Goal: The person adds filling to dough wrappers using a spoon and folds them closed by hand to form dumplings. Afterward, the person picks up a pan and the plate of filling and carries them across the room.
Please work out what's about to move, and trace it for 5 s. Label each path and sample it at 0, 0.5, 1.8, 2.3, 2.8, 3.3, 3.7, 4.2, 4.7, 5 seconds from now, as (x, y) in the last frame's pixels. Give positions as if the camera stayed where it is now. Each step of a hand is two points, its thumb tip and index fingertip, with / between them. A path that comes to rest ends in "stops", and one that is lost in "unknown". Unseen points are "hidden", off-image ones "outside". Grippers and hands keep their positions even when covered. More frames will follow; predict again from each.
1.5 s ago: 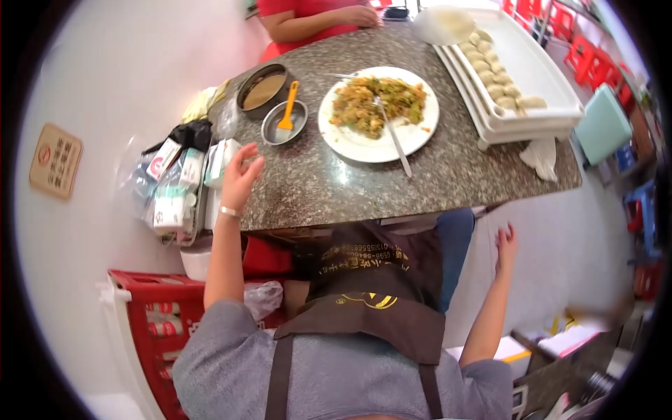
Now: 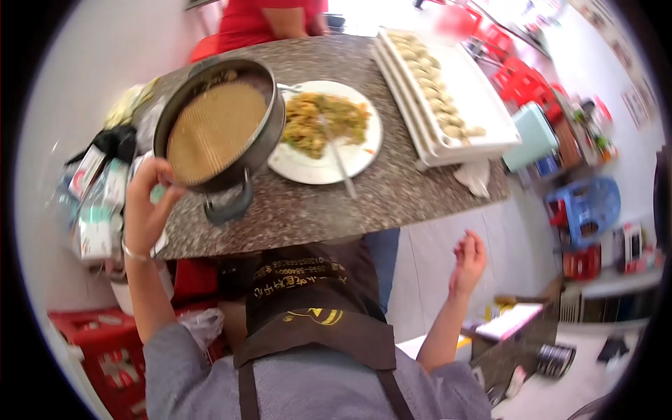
dark round steamer pan with liner: (219, 126) (405, 200) (523, 239) (516, 227) (507, 236) (502, 239) (502, 237) (525, 233) (579, 177) (617, 180)
white plate of filling: (323, 131) (323, 131) (323, 131) (323, 131) (323, 131) (323, 131) (321, 131) (330, 120) (278, 42) outside
metal spoon: (295, 89) (295, 89) (303, 93) (289, 117) (308, 140) (321, 167) (324, 161) (330, 147) (257, 73) (255, 13)
metal spoon: (337, 155) (337, 155) (337, 155) (337, 155) (337, 155) (337, 155) (348, 159) (364, 131) (311, 45) outside
left hand: (177, 192)/(169, 178) (343, 247)/(343, 226) (276, 89)/(280, 86) (263, 144)/(264, 147) (294, 160)/(293, 161) (286, 184)/(279, 180) (286, 160)/(293, 161) (297, 148)/(303, 143) (213, 95)/(221, 91) (192, 22)/(211, 30)
right hand: (469, 240)/(468, 231) (446, 237)/(447, 196) (541, 277)/(532, 268) (535, 266)/(525, 257) (528, 279)/(518, 267) (523, 279)/(515, 269) (522, 276)/(514, 267) (545, 266)/(534, 259) (597, 204)/(587, 199) (640, 215)/(630, 206)

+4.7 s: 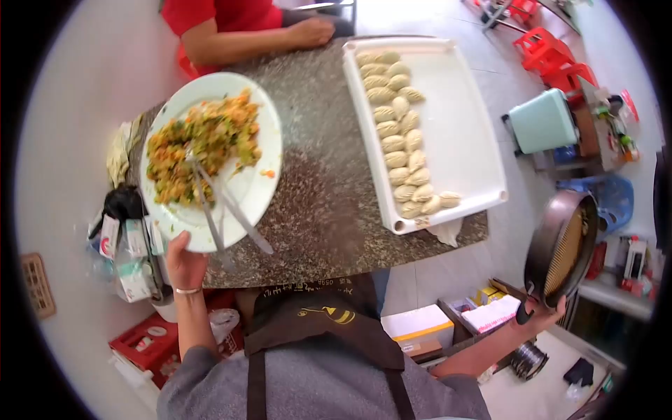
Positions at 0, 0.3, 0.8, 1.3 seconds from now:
dark round steamer pan with liner: (563, 249) (587, 300) hidden outside
white plate of filling: (212, 161) (182, 141) (285, 142) (369, 113)
metal spoon: (205, 205) (169, 217) (195, 389) (202, 219)
metal spoon: (231, 207) (203, 209) (291, 296) (309, 190)
left hand: (181, 238)/(186, 214) (135, 244)/(149, 204) (100, 356)/(121, 262) (121, 180)/(206, 108)
right hand: (560, 299)/(556, 282) (580, 351)/(582, 331) unknown

